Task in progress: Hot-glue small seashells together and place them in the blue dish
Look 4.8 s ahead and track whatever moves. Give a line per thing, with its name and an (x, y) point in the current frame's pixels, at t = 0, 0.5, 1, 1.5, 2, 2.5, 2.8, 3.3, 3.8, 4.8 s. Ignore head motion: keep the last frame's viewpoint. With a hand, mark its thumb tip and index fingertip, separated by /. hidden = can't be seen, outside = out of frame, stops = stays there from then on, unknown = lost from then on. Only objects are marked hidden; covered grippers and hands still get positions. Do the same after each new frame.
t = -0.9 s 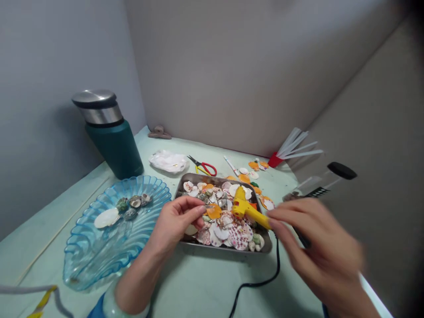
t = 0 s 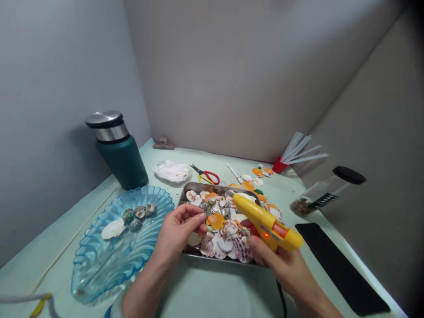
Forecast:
yellow hot glue gun: (266, 224) (242, 242) (235, 246) (234, 245) (237, 245) (237, 244) (235, 244) (232, 246) (231, 247) (227, 250)
right hand: (249, 237)/(244, 226) (229, 250)/(228, 244) (231, 255)/(226, 244) (234, 253)/(227, 240) (234, 254)/(229, 240) (234, 254)/(228, 241) (234, 253)/(228, 238) (230, 257)/(228, 236) (231, 256)/(230, 235) (227, 259)/(226, 237)

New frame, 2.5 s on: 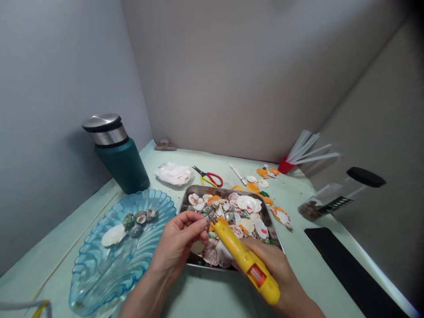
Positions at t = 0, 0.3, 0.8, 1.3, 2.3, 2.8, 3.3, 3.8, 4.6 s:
yellow hot glue gun: (244, 260) (242, 261) (238, 264) (237, 264) (233, 267) (235, 264) (233, 268) (236, 265) (256, 233)
right hand: (240, 265)/(233, 252) (241, 266)/(233, 248) (235, 270)/(233, 246) (237, 269)/(235, 244) (232, 271)/(231, 246) (236, 266)/(233, 243) (232, 269)/(230, 245) (236, 265)/(233, 243) (268, 242)/(260, 222)

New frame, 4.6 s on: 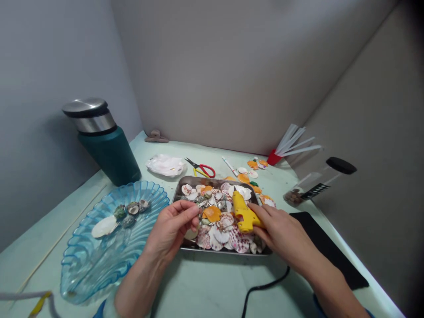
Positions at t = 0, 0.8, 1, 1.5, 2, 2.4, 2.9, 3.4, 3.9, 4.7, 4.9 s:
small grey spiral seashell: (199, 208) (200, 208) (201, 209) (208, 214) (212, 219) (212, 220) (208, 214) (209, 216) (206, 212) (204, 210) (204, 209)
left hand: (201, 207)/(197, 210) (200, 208)/(197, 211) (202, 209)/(198, 211) (211, 215)/(203, 216) (216, 221)/(208, 223) (215, 221)/(208, 224) (210, 215)/(204, 218) (213, 217)/(206, 220) (208, 212)/(203, 215) (204, 210)/(200, 212) (204, 210)/(199, 212)
right hand: (256, 225)/(250, 209) (222, 218)/(220, 222) (226, 210)/(221, 213) (222, 214)/(217, 218) (220, 216)/(220, 214) (219, 212)/(221, 217) (217, 217)/(214, 211) (220, 216)/(212, 216) (225, 210)/(217, 203) (221, 226)/(220, 229) (221, 224)/(218, 229)

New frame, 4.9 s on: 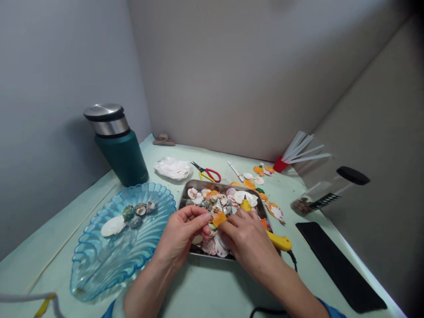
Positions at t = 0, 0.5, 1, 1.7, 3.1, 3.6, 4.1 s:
small brown seashell: hidden (228, 218) (224, 220) (223, 219) (218, 219) (226, 211) (223, 216)
right hand: (227, 230)/(224, 235) (232, 222)/(228, 215) (227, 224)/(224, 219) (230, 223)/(227, 217) (226, 226)/(217, 218) (230, 218)/(226, 210) (222, 218)/(224, 225)

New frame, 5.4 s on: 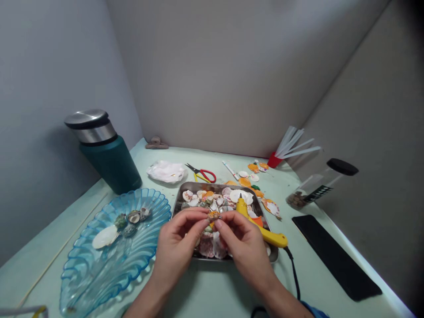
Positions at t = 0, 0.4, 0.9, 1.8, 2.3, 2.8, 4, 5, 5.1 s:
small grey spiral seashell: (210, 217) (210, 218) (212, 219) (210, 219) (209, 217) (210, 219) (223, 227) (207, 218) (207, 217)
small brown seashell: (216, 217) (216, 218) (217, 218) (216, 217) (215, 216) (216, 218) (229, 222) hidden hidden
left hand: (207, 220)/(208, 221) (207, 223)/(210, 221) (208, 226)/(215, 224) (212, 225)/(207, 217) (211, 222)/(205, 218) (210, 223)/(206, 216) (222, 229)/(220, 227) (208, 219)/(209, 223) (208, 217)/(208, 222)
right hand: (215, 220)/(217, 225) (214, 219)/(216, 225) (216, 218)/(218, 226) (217, 219)/(217, 222) (214, 220)/(215, 225) (218, 219)/(216, 221) (230, 221)/(230, 223) (247, 222)/(244, 211) (254, 228)/(251, 217)

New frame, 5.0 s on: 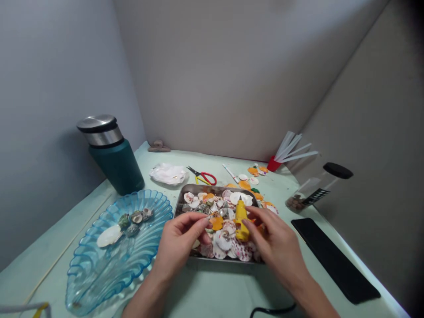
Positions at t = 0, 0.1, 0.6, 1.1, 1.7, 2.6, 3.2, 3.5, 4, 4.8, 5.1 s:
yellow hot glue gun: (244, 225) (247, 226) (250, 218) (236, 242) (230, 242) (230, 244) (230, 244) (229, 244) (229, 245) (249, 237) (247, 232)
small grey spiral seashell: (208, 217) (207, 216) (203, 212) stops
left hand: (209, 218)/(209, 223) (208, 217)/(208, 222) (204, 212)/(203, 217) (202, 210)/(202, 213) stops
right hand: (246, 223)/(243, 212) (253, 228)/(250, 218) (258, 230)/(255, 217) (237, 251)/(234, 233) (234, 252)/(230, 234) (233, 253)/(230, 236) (233, 253)/(229, 236) (233, 253)/(229, 235) (232, 254)/(228, 236) (259, 245)/(249, 227) (259, 243)/(251, 226)

